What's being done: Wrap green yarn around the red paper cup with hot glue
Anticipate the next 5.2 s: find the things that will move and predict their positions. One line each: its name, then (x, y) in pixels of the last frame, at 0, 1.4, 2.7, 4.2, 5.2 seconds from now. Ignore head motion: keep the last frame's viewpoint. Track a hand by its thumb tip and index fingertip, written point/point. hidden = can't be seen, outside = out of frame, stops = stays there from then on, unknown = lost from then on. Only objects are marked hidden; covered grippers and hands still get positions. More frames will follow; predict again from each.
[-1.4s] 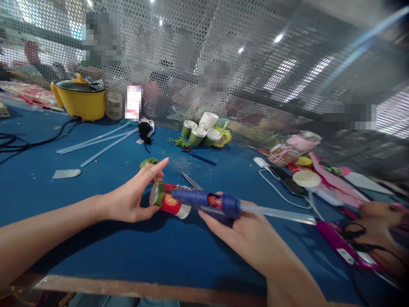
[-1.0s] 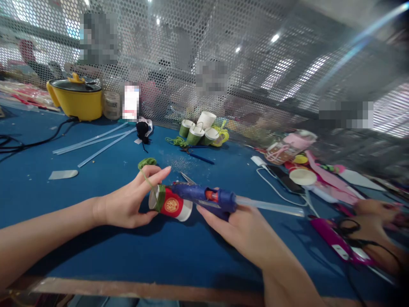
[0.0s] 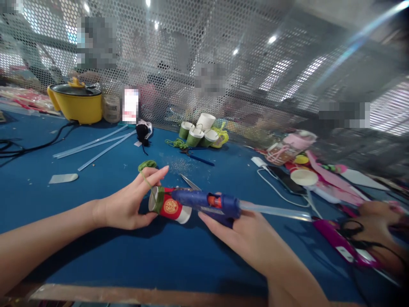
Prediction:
red paper cup: (170, 206) (171, 207) (172, 207) (173, 214) (172, 215)
blue hot glue gun: (208, 203) (204, 197) (206, 172) stops
green yarn: (151, 185) (150, 188) (157, 182) stops
left hand: (155, 210)/(169, 166) (155, 213)/(170, 168) (162, 206)/(164, 155) (162, 211)/(163, 160) (160, 217)/(166, 163)
right hand: (203, 208)/(200, 216) (200, 204)/(199, 214) (159, 188)/(162, 194) (166, 183)/(172, 191) (164, 186)/(170, 195)

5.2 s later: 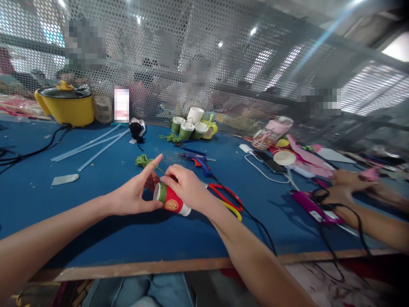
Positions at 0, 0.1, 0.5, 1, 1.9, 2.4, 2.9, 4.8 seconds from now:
red paper cup: (172, 200) (172, 201) (171, 199) (171, 197) (164, 192) (167, 193) (166, 194) (172, 178)
green yarn: (158, 171) (158, 172) (158, 171) (158, 168) (156, 168) (159, 167) (159, 167) (155, 161)
left hand: (162, 203)/(162, 155) (161, 203)/(162, 156) (161, 208)/(163, 156) (165, 206)/(163, 155) (159, 187)/(158, 157) (162, 190)/(159, 157) (162, 188)/(161, 160) (163, 177)/(153, 142)
right hand: (162, 177)/(168, 184) (162, 176)/(169, 183) (164, 175)/(171, 181) (164, 170)/(171, 178) (162, 174)/(164, 183) (163, 174)/(169, 183) (162, 174)/(167, 183) (202, 169)/(201, 168)

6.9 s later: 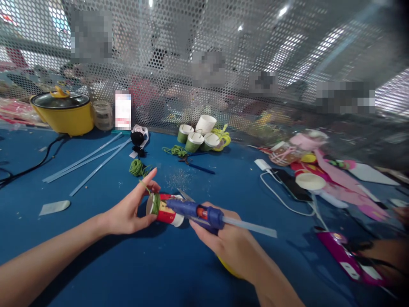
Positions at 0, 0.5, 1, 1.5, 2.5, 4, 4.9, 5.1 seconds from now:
blue hot glue gun: (198, 214) (198, 219) (198, 222) (201, 215) (199, 212) (199, 214) (204, 177) (201, 178)
left hand: (155, 214)/(155, 169) (156, 213)/(155, 168) (154, 215)/(156, 170) (154, 217)/(160, 174) (155, 221)/(164, 179) (154, 218)/(160, 174) (154, 214)/(158, 171) (154, 213)/(159, 170)
right hand: (194, 218)/(188, 217) (194, 226)/(190, 229) (193, 229)/(194, 234) (196, 219)/(187, 225) (196, 215)/(186, 216) (196, 219)/(186, 223) (205, 179)/(207, 190) (198, 183)/(199, 186)

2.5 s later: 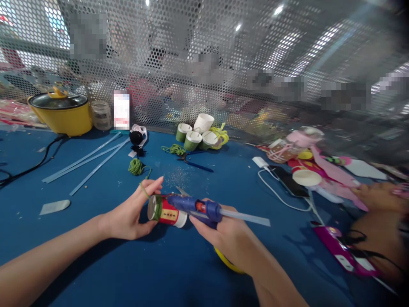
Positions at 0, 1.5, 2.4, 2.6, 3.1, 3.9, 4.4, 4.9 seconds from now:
red paper cup: (167, 211) (165, 210) (165, 206) (164, 206) (166, 212) (172, 225) (170, 222) (169, 220)
blue hot glue gun: (197, 209) (197, 211) (202, 175) (199, 177) (206, 185) stops
green yarn: (146, 192) (145, 191) (147, 187) (147, 186) (154, 188) (163, 193) stops
left hand: (154, 219)/(162, 177) (154, 216)/(158, 172) (153, 212)/(157, 169) (153, 211)/(157, 169) (156, 216)/(159, 171) (159, 227)/(166, 179) (158, 226)/(168, 182) (161, 218)/(163, 181)
right hand: (194, 212)/(184, 213) (194, 216)/(185, 220) (203, 178)/(205, 188) (197, 181)/(198, 184) (159, 191)/(161, 198) (166, 190)/(172, 197) stops

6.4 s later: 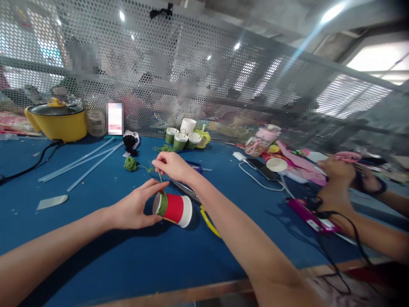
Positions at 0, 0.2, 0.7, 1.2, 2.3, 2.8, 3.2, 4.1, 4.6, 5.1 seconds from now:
red paper cup: (173, 208) (173, 208) (169, 200) (168, 201) (167, 204) (167, 202) (164, 197) stops
blue hot glue gun: (195, 168) (195, 168) (195, 168) (195, 168) (194, 167) (197, 174) (195, 186) (190, 195) (192, 190) (193, 190)
green yarn: (160, 177) (158, 176) (159, 192) (159, 193) (157, 195) (156, 194) (154, 189) stops
left hand: (160, 216)/(173, 183) (160, 217)/(172, 183) (159, 210)/(166, 179) (159, 211)/(166, 179) (159, 213)/(163, 189) (156, 211)/(161, 190) (155, 204)/(160, 185) stops
right hand: (155, 163)/(158, 168) (149, 164)/(153, 168) (164, 206)/(163, 187) (162, 199)/(161, 189) (199, 176)/(199, 170) (193, 187)/(191, 190) (191, 196)/(194, 204) (188, 202)/(186, 203) (191, 197)/(189, 198) (192, 199)/(191, 199)

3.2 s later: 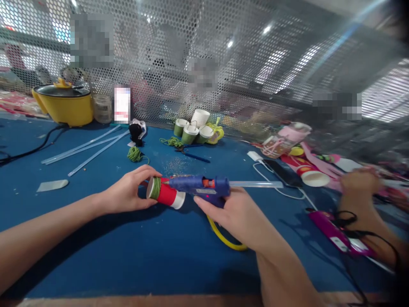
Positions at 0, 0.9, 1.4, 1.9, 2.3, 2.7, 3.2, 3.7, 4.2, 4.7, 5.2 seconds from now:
blue hot glue gun: (203, 186) (195, 195) (198, 189) (198, 189) (198, 189) (199, 189) (200, 190) (196, 194) (197, 197) (197, 189) (209, 164)
right hand: (197, 196)/(200, 205) (193, 202)/(190, 202) (196, 197)/(195, 197) (198, 199)/(196, 198) (197, 199)/(194, 198) (198, 197)/(196, 197) (198, 197)/(196, 198) (197, 200)/(195, 201) (196, 204)/(191, 203) (198, 197)/(193, 199) (199, 173)/(203, 175)

